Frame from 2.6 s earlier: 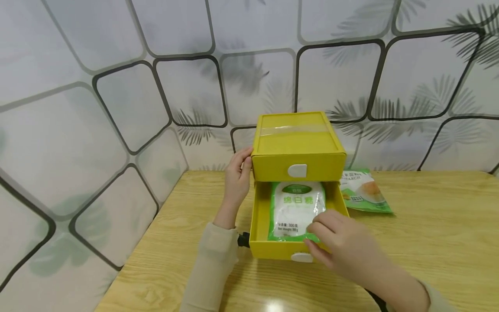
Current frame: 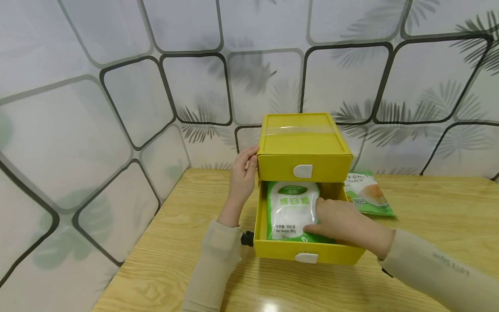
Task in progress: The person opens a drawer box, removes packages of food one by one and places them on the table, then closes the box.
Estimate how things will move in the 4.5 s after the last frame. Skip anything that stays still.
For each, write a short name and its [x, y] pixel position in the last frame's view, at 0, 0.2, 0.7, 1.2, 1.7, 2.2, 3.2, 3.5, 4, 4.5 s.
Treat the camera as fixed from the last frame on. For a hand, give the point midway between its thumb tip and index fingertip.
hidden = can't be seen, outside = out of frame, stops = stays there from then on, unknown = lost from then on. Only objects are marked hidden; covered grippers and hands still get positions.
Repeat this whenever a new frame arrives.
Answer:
right hand: [311, 222] [312, 222] [311, 215] [308, 205] [303, 205] [299, 209] [302, 201] [304, 199] [307, 198] [308, 200]

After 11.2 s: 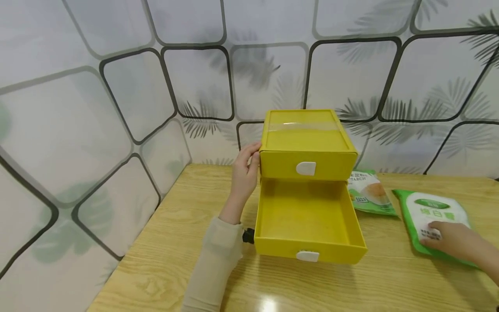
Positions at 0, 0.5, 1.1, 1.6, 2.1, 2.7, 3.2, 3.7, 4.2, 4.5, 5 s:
green and white sugar bag: [434, 222] [425, 208] [418, 197] [416, 194] [415, 192] [415, 191] [429, 192] stops
right hand: [423, 234] [417, 223] [409, 214] [406, 209] [405, 206] [406, 205] [406, 187] [380, 166] [372, 169] [362, 180] [341, 210]

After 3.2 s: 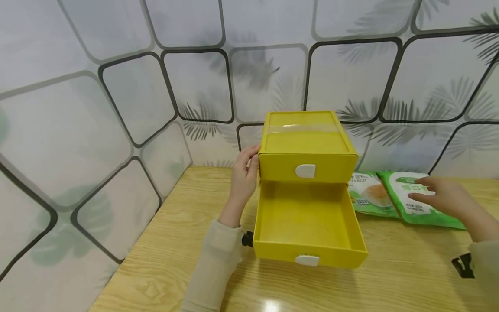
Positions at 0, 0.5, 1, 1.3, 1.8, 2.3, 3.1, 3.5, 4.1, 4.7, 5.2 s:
yellow drawer with white handle: [306, 231] [306, 231] [306, 231] [306, 231] [306, 231] [306, 231] [306, 231] [307, 230] [307, 222] [308, 216] [307, 213]
right hand: [408, 189] [381, 168] [372, 171] [361, 183] [339, 214] [318, 238] [300, 267] [299, 263] [300, 246] [301, 233] [300, 224]

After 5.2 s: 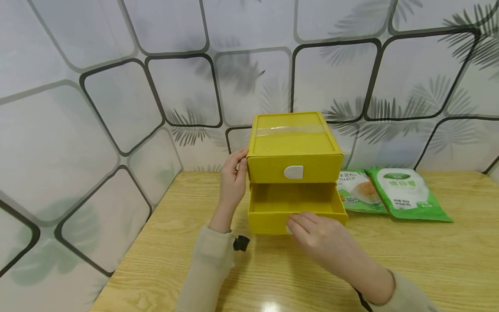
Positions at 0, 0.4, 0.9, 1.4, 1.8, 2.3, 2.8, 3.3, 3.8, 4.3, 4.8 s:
yellow drawer with white handle: [296, 213] [295, 208] [295, 206] [294, 203] [294, 200] [293, 197] stops
right hand: [289, 225] [290, 218] [291, 212] [292, 210] [292, 208] [292, 204] [292, 199] [291, 199] [287, 209] [288, 222] [291, 228]

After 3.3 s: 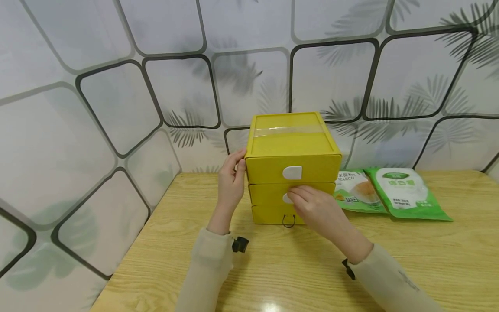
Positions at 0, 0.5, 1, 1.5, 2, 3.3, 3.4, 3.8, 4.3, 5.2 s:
yellow drawer with black loop pull: [290, 215] [290, 215] [290, 215] [290, 215] [288, 213] [289, 213] [289, 213] [289, 219] [289, 223] [288, 230]
right hand: [290, 199] [286, 210] [287, 223] [290, 229] [290, 232] [294, 238] [295, 237] [298, 241] [300, 253] [299, 272]

